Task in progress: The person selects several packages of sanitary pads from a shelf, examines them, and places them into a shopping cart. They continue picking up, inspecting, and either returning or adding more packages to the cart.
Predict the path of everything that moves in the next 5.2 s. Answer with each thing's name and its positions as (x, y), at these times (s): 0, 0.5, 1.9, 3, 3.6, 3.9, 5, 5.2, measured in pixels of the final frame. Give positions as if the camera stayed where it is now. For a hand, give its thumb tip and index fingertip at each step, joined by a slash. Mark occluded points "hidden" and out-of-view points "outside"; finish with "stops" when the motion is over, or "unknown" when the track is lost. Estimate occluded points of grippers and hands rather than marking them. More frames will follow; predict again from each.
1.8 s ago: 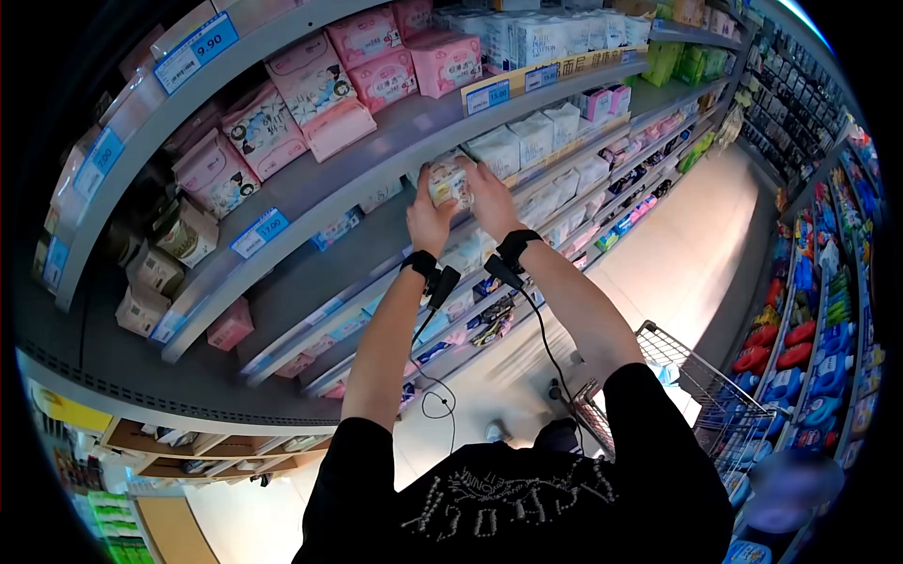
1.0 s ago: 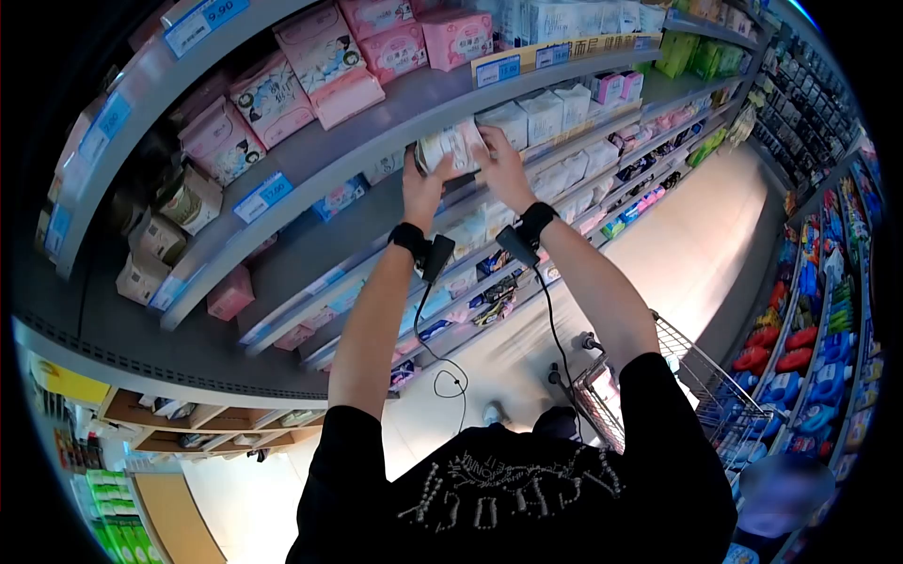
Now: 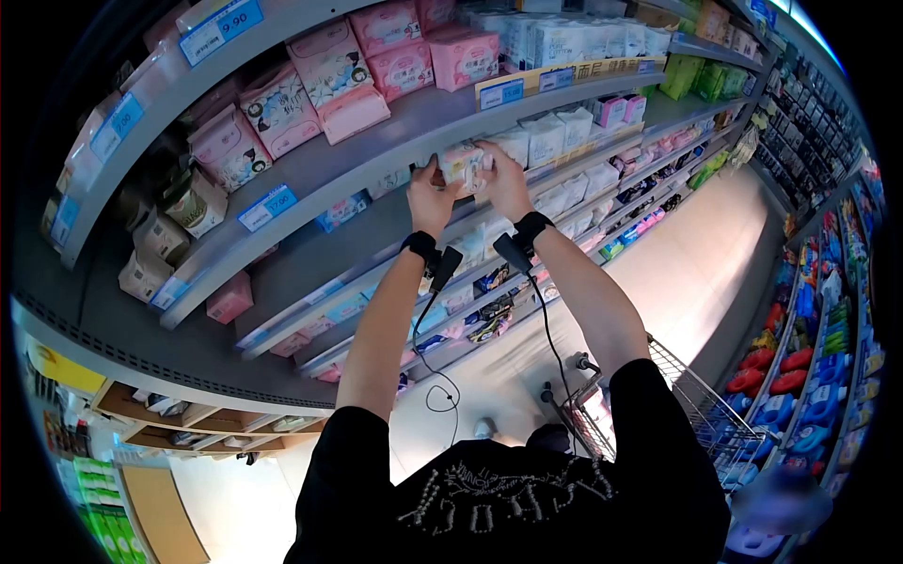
white and pink pad package: hidden hidden (673, 449) (677, 436) (680, 390) (655, 363) (625, 361) (620, 355)
left hand: (458, 181)/(436, 151) (451, 188)/(426, 158) (590, 350)/(590, 340) (615, 399)/(612, 397) (656, 390)/(656, 366) (649, 376)/(640, 341) (622, 343)/(605, 332) (615, 338)/(610, 336)
right hand: (483, 169)/(481, 141) (484, 178)/(479, 153) (627, 409)/(626, 401) (660, 442)/(680, 452) (679, 397)/(675, 409) (663, 378)/(645, 375) (639, 364)/(637, 355) (636, 360)/(631, 353)

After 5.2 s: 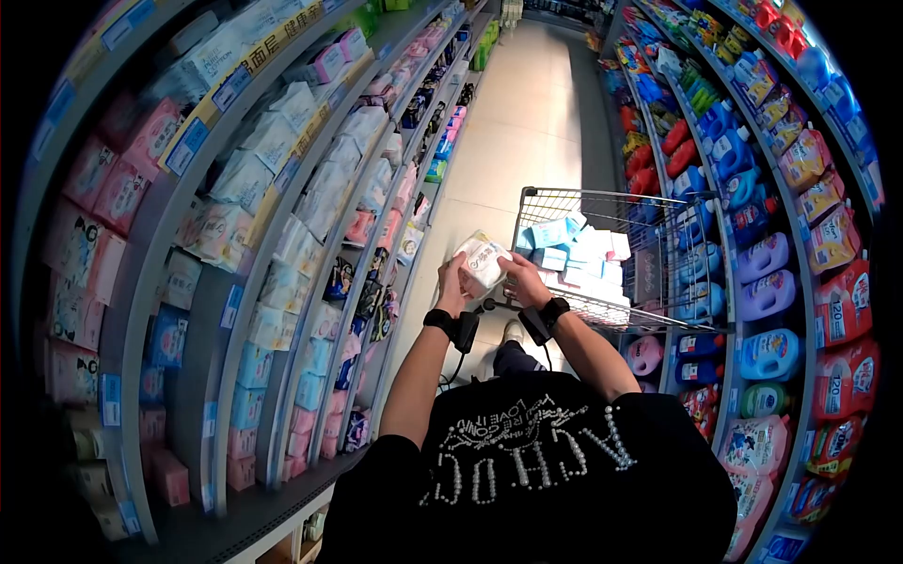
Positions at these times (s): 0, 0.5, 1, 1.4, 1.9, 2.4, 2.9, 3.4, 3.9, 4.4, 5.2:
white and pink pad package: (483, 264) (497, 272) (483, 274) (494, 266) (588, 271) (412, 241) (182, 320) (204, 293) stops
left hand: (466, 252)/(465, 253) (468, 255)/(471, 257) (454, 259)/(466, 263) (465, 252)/(471, 249) (568, 257)/(570, 254) (416, 246)/(400, 229) (195, 327)/(158, 325) (221, 302)/(202, 303) (381, 301)/(363, 285) (522, 306)/(519, 301) (510, 275)/(504, 279)
right hand: (502, 255)/(496, 251) (519, 240)/(489, 252) (502, 256)/(482, 262) (515, 252)/(495, 257) (608, 269)/(590, 261) (439, 213)/(419, 220) (203, 305)/(200, 288) (273, 274)/(255, 265) (486, 290)/(479, 288) (580, 284)/(577, 281) (586, 278)/(587, 280)

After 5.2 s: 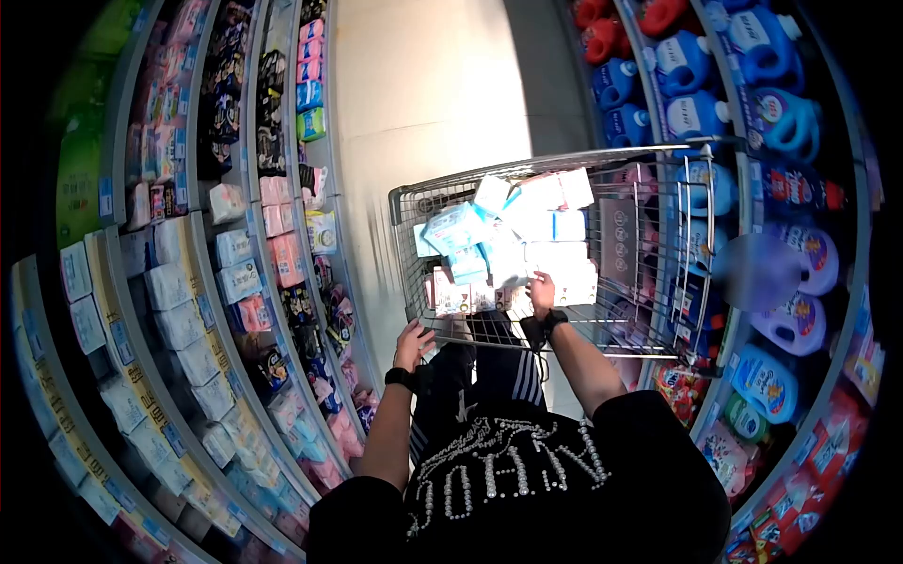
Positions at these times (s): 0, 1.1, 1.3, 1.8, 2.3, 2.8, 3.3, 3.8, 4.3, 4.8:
light blue pad package: (506, 261) (385, 341) (347, 390) (350, 477) (455, 484) (474, 482) (342, 485) (292, 511) (279, 503) (279, 491)
metal wire shopping cart: (543, 254) (488, 245) stops
left hand: (419, 323)/(418, 317) (385, 359)/(379, 339) (344, 392)/(340, 376) (336, 478)/(331, 461) (421, 474)/(431, 460) (438, 472)/(446, 455) (336, 497)/(327, 478) (295, 513)/(284, 506) (286, 497)/(273, 505) (292, 489)/(282, 487)
right hand: (528, 275)/(532, 269) (396, 337)/(391, 323) (355, 401)/(351, 381) (372, 471)/(362, 446) (498, 482)/(482, 463) (513, 481)/(503, 461) (352, 472)/(344, 459) (296, 506)/(288, 496) (286, 498)/(267, 494) (294, 482)/(270, 482)

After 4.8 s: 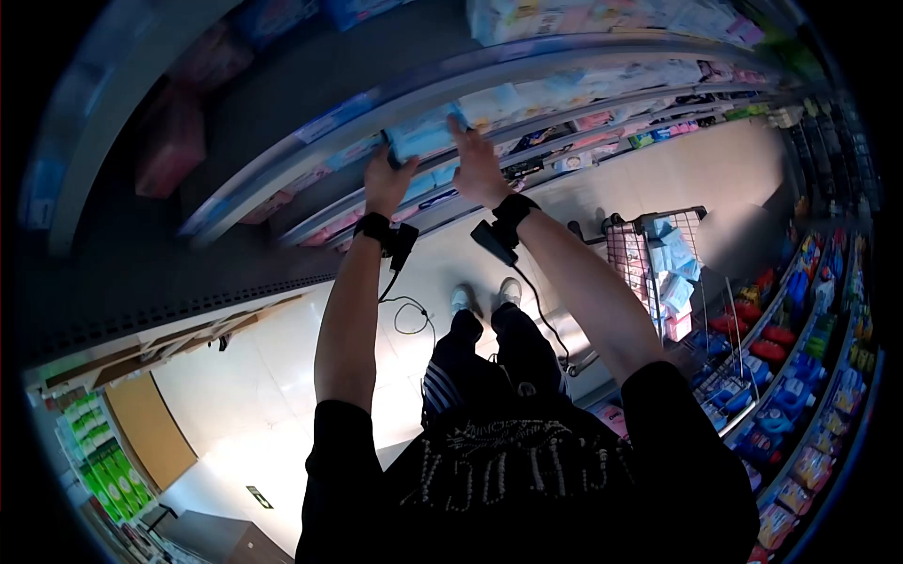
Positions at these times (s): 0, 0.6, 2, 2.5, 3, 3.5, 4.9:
light blue pad package: hidden hidden (632, 262) (652, 267) (637, 295) (631, 360) (508, 272)
metal wire shopping cart: (674, 285) (679, 314) (670, 311) stops
left hand: (418, 160)/(396, 138) (584, 272)/(578, 252) (630, 282)/(622, 278) (627, 287)/(623, 280) (654, 301)/(645, 287) (649, 359)/(642, 351) (504, 275)/(497, 263)
right hand: (465, 167)/(454, 120) (645, 302)/(641, 294) (656, 263)/(640, 258) (675, 278)/(661, 272) (645, 314)/(643, 305) (660, 391)/(653, 373) (549, 273)/(538, 262)

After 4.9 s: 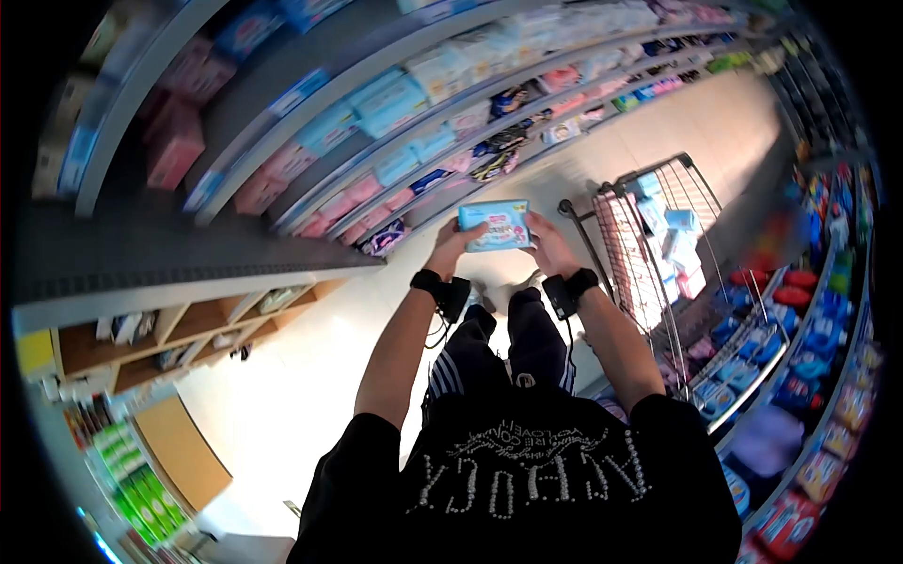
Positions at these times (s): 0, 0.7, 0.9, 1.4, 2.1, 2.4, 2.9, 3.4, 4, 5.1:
light blue pad package: (494, 226) (323, 152) (328, 145) (340, 141) stops
light blue pad package: hidden hidden hidden hidden hidden hidden (693, 248) (685, 254) (685, 218) (639, 240)
left hand: (484, 221)/(479, 215) (316, 174)/(295, 151) (324, 163)/(304, 145) (335, 157)/(312, 144) (497, 226)/(496, 219) (594, 243)/(589, 237) (658, 237)/(654, 234) (657, 230)/(650, 226) (688, 226)/(665, 199) (615, 222)/(617, 220)
right hand: (529, 214)/(519, 208) (344, 150)/(329, 125) (347, 137)/(332, 118) (370, 143)/(351, 124) (606, 261)/(602, 250) (670, 285)/(670, 276) (679, 267)/(688, 264) (670, 255)/(681, 270) (673, 234)/(689, 229) (659, 255)/(660, 239)

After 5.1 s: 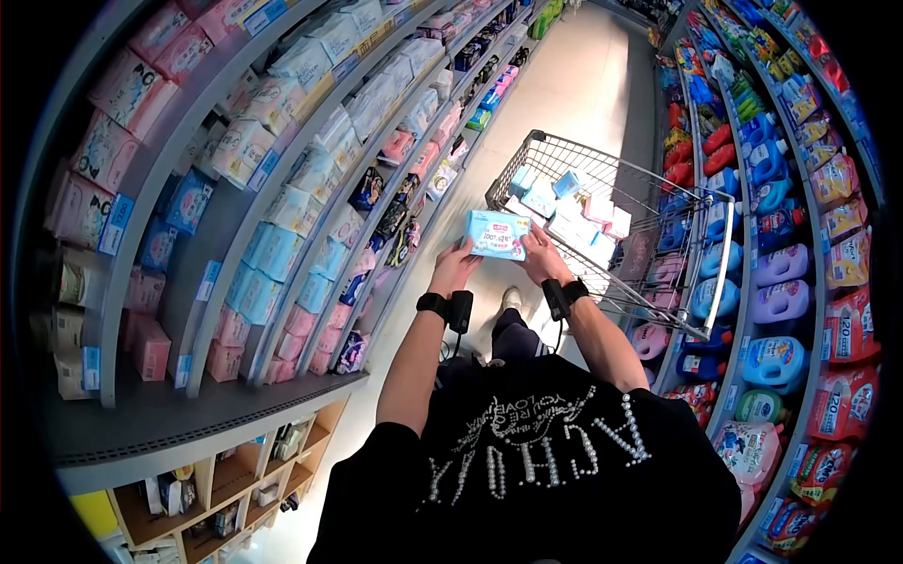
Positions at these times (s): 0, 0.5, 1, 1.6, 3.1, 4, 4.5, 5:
light blue pad package: (498, 235) (512, 229) (576, 246) (350, 264) hidden hidden hidden hidden
light blue pad package: (540, 201) (540, 201) (540, 201) (540, 201) (540, 201) (536, 198) (534, 179) (542, 205)
left hand: (469, 236)/(475, 233) (483, 232)/(488, 227) (548, 238)/(552, 236) (344, 279)/(335, 271) (463, 223)/(457, 218) (522, 203)/(516, 201) (538, 181)/(515, 179) (529, 185)/(547, 195)
right hand: (524, 233)/(525, 219) (540, 227)/(534, 214) (602, 254)/(601, 242) (371, 263)/(362, 241) (552, 223)/(549, 218) (542, 211)/(548, 192) (540, 186)/(546, 182) (564, 188)/(554, 187)

